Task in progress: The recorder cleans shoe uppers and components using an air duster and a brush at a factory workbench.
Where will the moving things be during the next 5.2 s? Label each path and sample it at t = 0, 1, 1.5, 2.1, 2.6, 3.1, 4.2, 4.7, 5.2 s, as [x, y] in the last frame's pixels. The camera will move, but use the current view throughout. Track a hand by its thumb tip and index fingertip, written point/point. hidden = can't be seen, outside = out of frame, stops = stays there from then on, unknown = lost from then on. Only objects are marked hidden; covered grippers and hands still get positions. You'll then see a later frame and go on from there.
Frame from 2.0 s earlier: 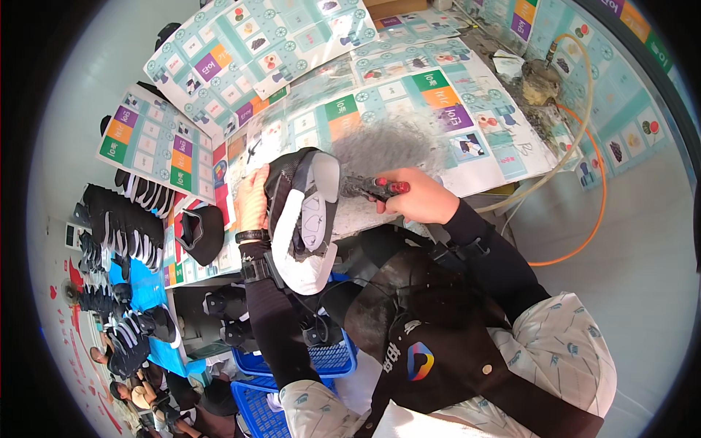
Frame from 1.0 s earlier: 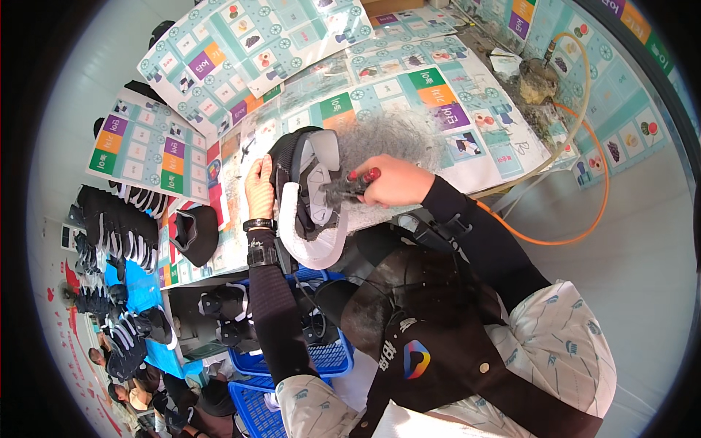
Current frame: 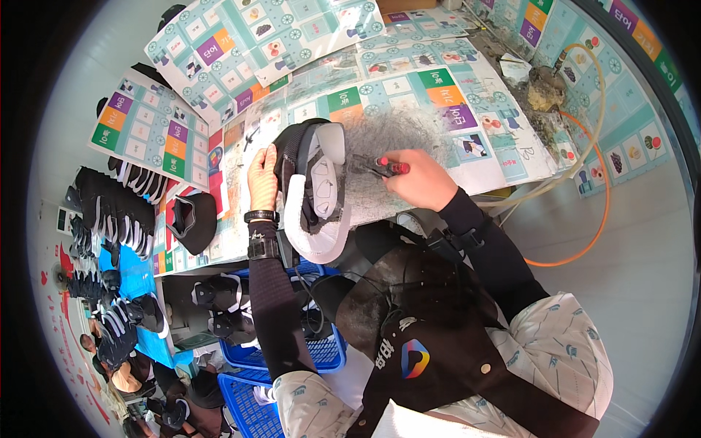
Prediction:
black shoe upper with white edge: [313, 186] [322, 165] [310, 179] [328, 157] [327, 156] [331, 158] [297, 115] [292, 126] [288, 142]
air spray gun with red knobs and hoses: [380, 166] [431, 146] [452, 143] [408, 162] [391, 166] [407, 149] [400, 147] [395, 152] [399, 161]
left hand: [272, 146]/[281, 153] [301, 134]/[284, 139] [266, 172]/[253, 167] [346, 109]/[332, 107] [347, 111]/[333, 110] [348, 111]/[334, 111] [348, 120]/[343, 103] [344, 122]/[336, 110] [332, 156]/[324, 140]
right hand: [387, 183]/[387, 172] [434, 170]/[420, 158] [455, 172]/[439, 152] [410, 173]/[410, 163] [410, 176]/[401, 170] [409, 162]/[410, 157] [408, 159]/[406, 148] [407, 164]/[400, 157] [407, 174]/[406, 164]

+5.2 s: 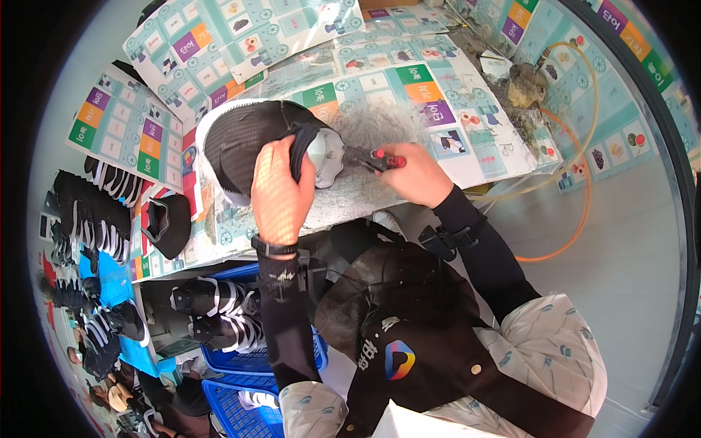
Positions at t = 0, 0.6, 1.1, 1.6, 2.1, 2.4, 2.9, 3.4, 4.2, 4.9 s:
black shoe upper with white edge: [257, 142] [262, 178] [262, 184] [262, 183] [263, 181] [257, 178] [275, 183] [288, 190] [294, 160] [295, 159]
air spray gun with red knobs and hoses: [372, 160] [369, 180] [368, 190] [371, 180] [378, 179] [396, 165] [436, 141] [436, 141] [421, 122] [411, 162]
left hand: [303, 156]/[294, 139] [299, 206]/[289, 194] [300, 215]/[288, 203] [300, 214]/[288, 201] [298, 211]/[286, 202] [272, 203]/[263, 200] [204, 215]/[207, 205] [205, 228]/[207, 221] [258, 143]/[260, 149] [261, 145]/[261, 155]
right hand: [381, 173]/[380, 162] [380, 195]/[371, 180] [382, 209]/[369, 197] [384, 200]/[365, 181] [389, 199]/[382, 192] [393, 184]/[382, 177] [353, 163]/[360, 137] [352, 149]/[326, 143] [425, 147]/[433, 130] [401, 190]/[397, 180]

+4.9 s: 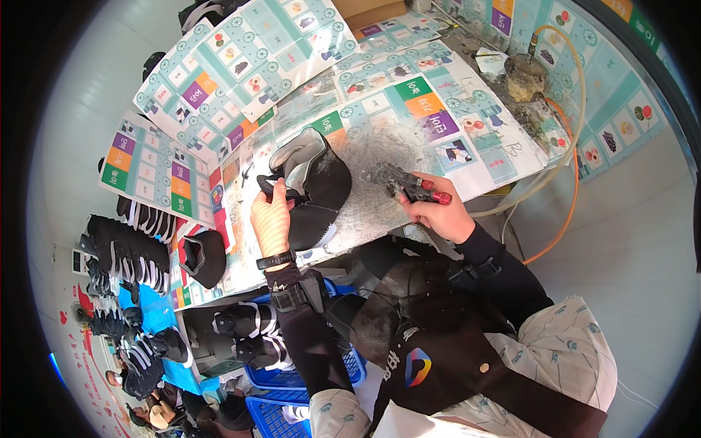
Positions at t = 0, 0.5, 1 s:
air spray gun with red knobs and hoses: [407, 185] [410, 197] [413, 213]
left hand: [280, 180]/[282, 188] [280, 182]/[282, 194] [264, 171]/[258, 167]
right hand: [409, 209]/[404, 199] [408, 218]/[405, 206] [415, 233]/[414, 220]

